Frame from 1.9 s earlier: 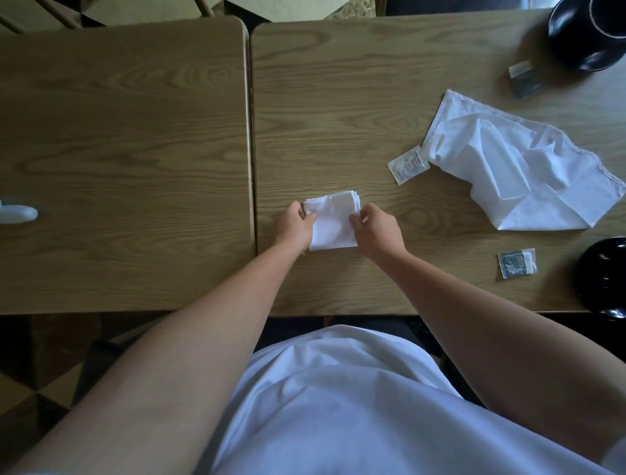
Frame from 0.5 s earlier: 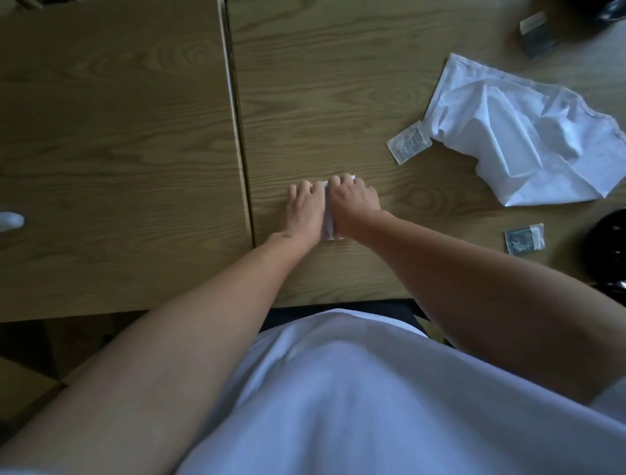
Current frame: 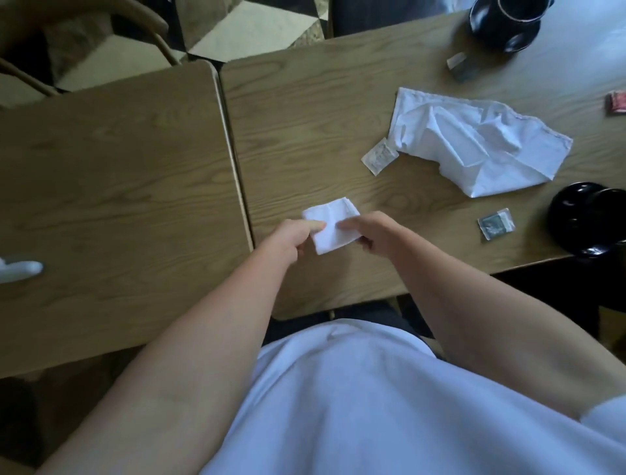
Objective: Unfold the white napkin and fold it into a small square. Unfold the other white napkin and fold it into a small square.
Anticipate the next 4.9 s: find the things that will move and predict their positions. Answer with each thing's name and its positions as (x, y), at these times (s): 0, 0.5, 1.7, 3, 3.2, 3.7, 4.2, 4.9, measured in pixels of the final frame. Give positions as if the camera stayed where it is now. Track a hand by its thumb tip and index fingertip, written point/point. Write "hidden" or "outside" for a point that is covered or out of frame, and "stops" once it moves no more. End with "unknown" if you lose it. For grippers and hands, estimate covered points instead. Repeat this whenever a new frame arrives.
white cloth napkin: (332, 224) (434, 252) (494, 237) stops
white cloth napkin: (476, 142) (476, 142) (476, 142) (480, 102) (502, 72) (411, 130) (337, 164) outside
left hand: (326, 227)/(321, 227) (432, 250)/(436, 243) (498, 236)/(494, 225) (532, 109)/(526, 118) (533, 69)/(542, 78) (441, 90)/(446, 117) (220, 141)/(229, 145) outside
right hand: (338, 226)/(348, 227) (442, 260)/(434, 253) (504, 223)/(496, 233) (523, 116)/(514, 113) (524, 98)/(518, 63) (445, 151)/(450, 164) (449, 122)/(433, 119) outside

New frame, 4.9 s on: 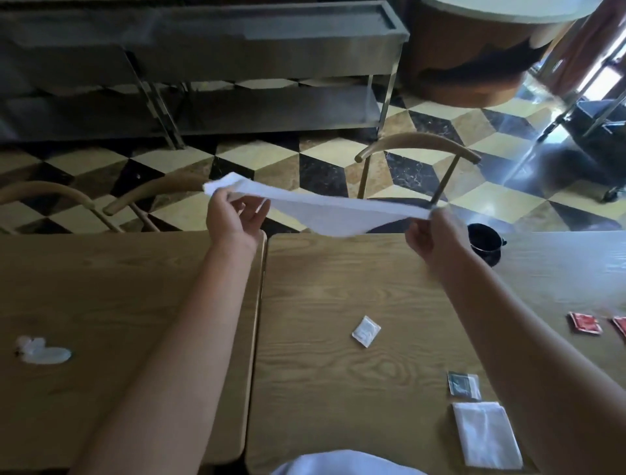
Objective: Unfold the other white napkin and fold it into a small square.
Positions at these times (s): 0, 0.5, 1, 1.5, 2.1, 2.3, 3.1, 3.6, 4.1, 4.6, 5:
white cloth napkin: (331, 213) (322, 345) (315, 351) (320, 326) (321, 316) (321, 317) (321, 312) (322, 315) (321, 312) (323, 312) (312, 267)
left hand: (239, 192)/(249, 193) (248, 420)/(242, 426) (224, 416)/(218, 414) (240, 315)/(240, 319) (248, 287)/(247, 290) (249, 286)/(248, 289) (305, 346)/(307, 346) (257, 347)/(256, 349) (293, 348)/(296, 348) (361, 338)/(364, 347) (313, 284)/(318, 276)
right hand: (431, 215)/(422, 216) (418, 410)/(417, 415) (419, 412)/(421, 410) (407, 317)/(404, 318) (395, 283)/(395, 290) (393, 283)/(394, 290) (314, 347)/(311, 349) (397, 351)/(394, 356) (380, 304)/(381, 302) (355, 295)/(361, 289) (327, 233)/(329, 232)

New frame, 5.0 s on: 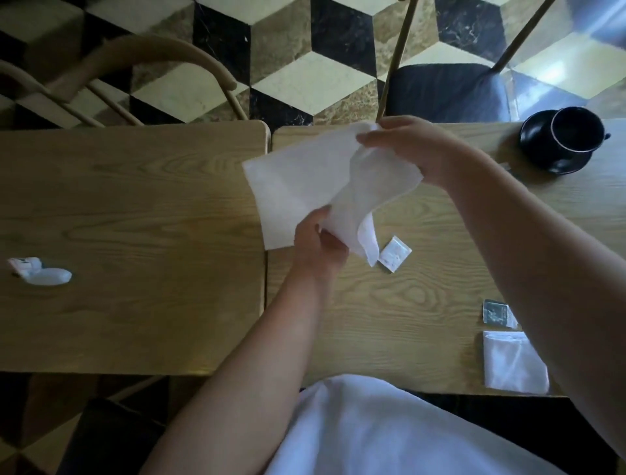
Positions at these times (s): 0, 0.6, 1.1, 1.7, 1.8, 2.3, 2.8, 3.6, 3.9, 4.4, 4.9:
white cloth napkin: (333, 188) (334, 263) (324, 299) (324, 250) (325, 245) (323, 242) (324, 243) (324, 250) (323, 292) (325, 283) (325, 276)
left hand: (333, 211)/(340, 201) (295, 302)/(295, 296) (283, 350)/(278, 325) (282, 242)/(278, 245) (282, 233)/(278, 235) (275, 230)/(272, 232) (297, 284)/(294, 289) (284, 285)/(280, 287) (281, 331)/(272, 329) (269, 274)/(276, 282) (284, 259)/(279, 258)
right hand: (356, 139)/(357, 136) (379, 303)/(377, 299) (372, 360)/(379, 359) (371, 242)/(369, 244) (367, 228)/(368, 230) (369, 218)/(372, 216) (350, 286)/(346, 286) (366, 283)/(366, 287) (372, 336)/(374, 339) (382, 287)/(378, 284) (370, 263)/(368, 265)

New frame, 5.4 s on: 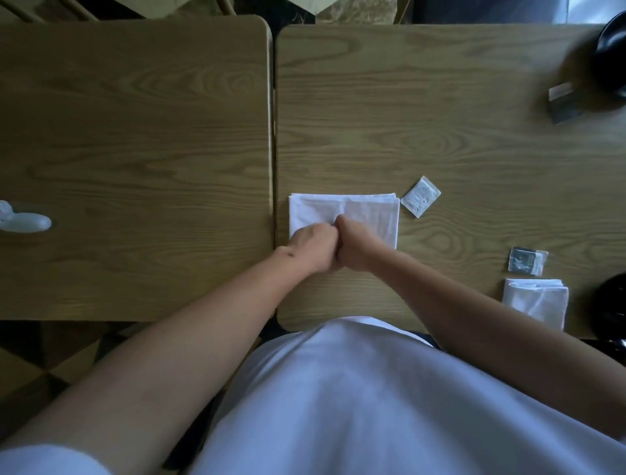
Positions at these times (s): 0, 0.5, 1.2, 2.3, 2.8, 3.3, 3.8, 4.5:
white cloth napkin: (344, 215) (343, 222) (354, 220) (356, 229) (356, 221) (357, 215) (353, 222) (357, 222)
left hand: (341, 255)/(335, 242) (309, 238)/(299, 233) (336, 235)/(332, 234) (336, 233)/(334, 236) (328, 206)/(327, 217) (348, 245)/(349, 236) (337, 221)/(333, 204) (343, 233)/(336, 241)
right hand: (339, 252)/(339, 237) (373, 246)/(373, 239) (371, 229)/(377, 233) (377, 236)/(378, 242) (375, 213)/(375, 223) (357, 251)/(361, 234) (358, 246)/(358, 205) (376, 234)/(383, 244)

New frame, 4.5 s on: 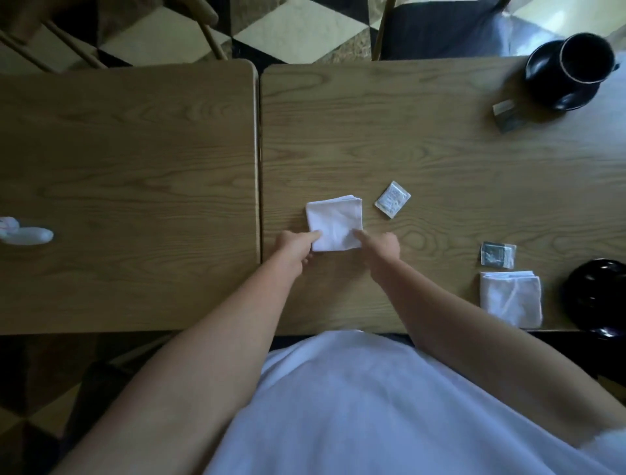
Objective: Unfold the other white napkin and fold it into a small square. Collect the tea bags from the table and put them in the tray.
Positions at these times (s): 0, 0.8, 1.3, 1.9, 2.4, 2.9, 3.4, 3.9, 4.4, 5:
white cloth napkin: (335, 223) (586, 155) outside (620, 83) outside stops
white tea bag packet: (392, 199) (392, 199) (392, 199) (392, 199) (392, 199) (392, 199) (392, 199) (393, 199) (423, 207) (485, 181)
gray-green tea bag packet: (498, 255) (498, 255) (498, 255) (498, 255) (498, 255) (498, 255) (498, 255) (488, 254) (484, 254) (499, 188)
left hand: (322, 234)/(316, 242) (551, 166)/(551, 130) outside (615, 108)/(617, 104) (604, 119)/(607, 117) (507, 242)/(509, 240) (394, 235)/(400, 234) (395, 206)/(380, 197) (412, 213)/(416, 208) (499, 190)/(495, 183)
right hand: (352, 233)/(360, 242) (610, 159)/(602, 157) outside outside outside (536, 232)/(531, 226) (497, 264)/(492, 258) (495, 262)/(498, 245) (493, 252)/(493, 247) (500, 182)/(510, 187)

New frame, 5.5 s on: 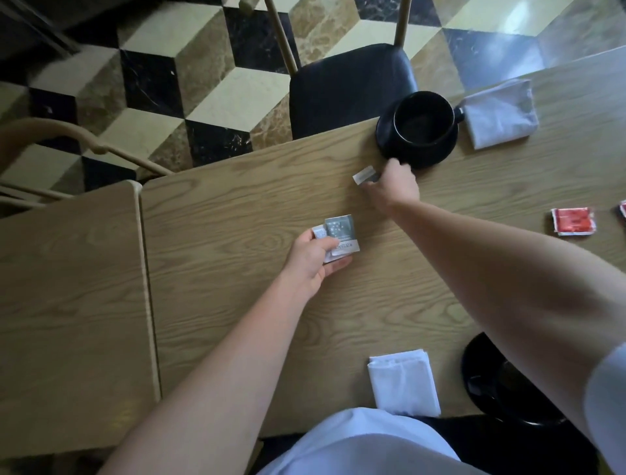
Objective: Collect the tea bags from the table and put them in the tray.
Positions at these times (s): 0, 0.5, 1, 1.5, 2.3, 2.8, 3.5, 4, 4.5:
white tea bag packet: (322, 238) (338, 229) hidden hidden hidden hidden hidden hidden hidden
gray-green tea bag packet: (341, 235) (356, 232) (483, 211) (501, 207) (539, 199) (496, 201) hidden hidden hidden
gray-green tea bag packet: (369, 180) (387, 217) (506, 230) (521, 228) (552, 214) (506, 217) (499, 304) hidden hidden
red tea bag packet: (573, 220) (573, 220) (573, 220) (566, 220) (578, 222) (531, 226) (533, 318) hidden hidden
red tea bag packet: (623, 209) (623, 209) (623, 209) (623, 209) (623, 209) outside (568, 331) hidden hidden
left hand: (338, 247)/(337, 233) (355, 242)/(361, 226) (510, 232)/(502, 220) (523, 228)/(523, 215) (575, 231)/(565, 209) (526, 233)/(520, 211) (544, 343)/(526, 286) unknown
right hand: (365, 180)/(386, 173) (382, 215)/(400, 221) (541, 221)/(546, 222) (575, 222)/(587, 220) (614, 194)/(615, 201) (624, 206)/outside (581, 328)/(564, 322) unknown

